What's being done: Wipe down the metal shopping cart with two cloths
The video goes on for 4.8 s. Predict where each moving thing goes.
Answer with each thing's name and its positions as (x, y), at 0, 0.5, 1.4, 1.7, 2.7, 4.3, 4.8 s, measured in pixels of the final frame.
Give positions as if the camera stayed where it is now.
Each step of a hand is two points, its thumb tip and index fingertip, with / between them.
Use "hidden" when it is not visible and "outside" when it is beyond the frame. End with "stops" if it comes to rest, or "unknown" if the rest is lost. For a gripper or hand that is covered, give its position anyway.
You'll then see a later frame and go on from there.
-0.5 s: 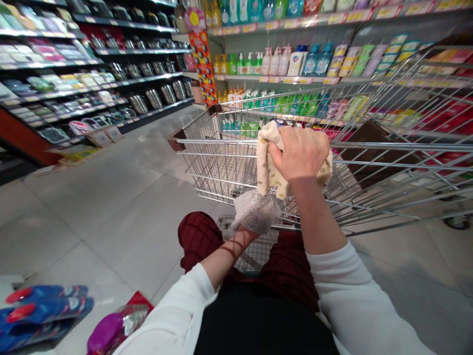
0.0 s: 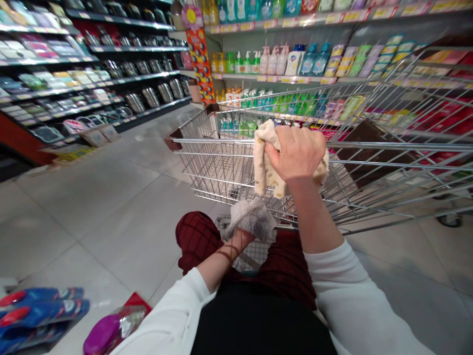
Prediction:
grey dotted cloth: hidden hidden (235, 133) (264, 139) (265, 136) hidden hidden
cream patterned cloth: (273, 164) (272, 164) (255, 200) (254, 204) (273, 208) (286, 207) (280, 217)
metal shopping cart: (292, 171) (292, 171) (300, 166) (290, 168) (273, 171) hidden hidden
right hand: (267, 139)/(275, 138) (267, 145)/(268, 128) (256, 209)/(249, 204) (265, 213)/(254, 204) (276, 206)/(271, 203) (298, 212)/(290, 202) (290, 220)/(281, 211)

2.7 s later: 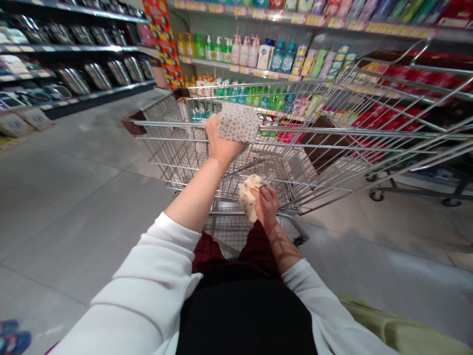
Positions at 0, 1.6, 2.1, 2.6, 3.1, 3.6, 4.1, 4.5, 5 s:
grey dotted cloth: (239, 123) hidden hidden (266, 120) (282, 124) (258, 122) stops
cream patterned cloth: (250, 195) (261, 193) (256, 204) (263, 193) (257, 197) (253, 198) (247, 202) (263, 194) (251, 203)
metal shopping cart: (248, 158) hidden hidden (264, 151) (258, 147) (252, 150) stops
right hand: (252, 193)/(247, 190) (272, 196)/(265, 189) (265, 205)/(257, 198) (276, 197)/(271, 186) (265, 198)/(260, 186) (259, 199)/(251, 191) (249, 205)/(241, 199) (270, 193)/(264, 187) (255, 205)/(249, 201)

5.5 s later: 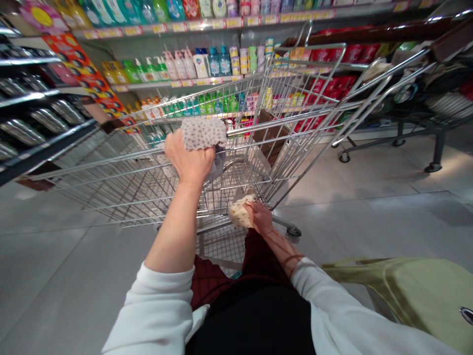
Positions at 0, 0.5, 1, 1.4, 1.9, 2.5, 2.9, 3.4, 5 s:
cream patterned cloth: (242, 211) (260, 197) (264, 201) (268, 204) (256, 205) (278, 192) (262, 209) (293, 193) (279, 202)
right hand: (248, 207)/(242, 205) (265, 194)/(257, 189) unknown

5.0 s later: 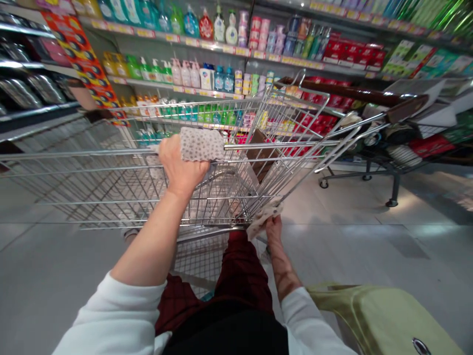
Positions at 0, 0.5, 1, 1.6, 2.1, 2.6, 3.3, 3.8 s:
cream patterned cloth: (263, 220) (336, 148) (312, 174) (304, 177) (324, 160) (269, 192) (268, 167) (244, 199)
right hand: (269, 210)/(269, 212) (343, 140)/(359, 132) (311, 166)/(314, 161) (308, 173)/(314, 172) (334, 156)/(347, 147) (259, 194)/(266, 183) (250, 163)/(257, 146) (238, 200)/(227, 191)

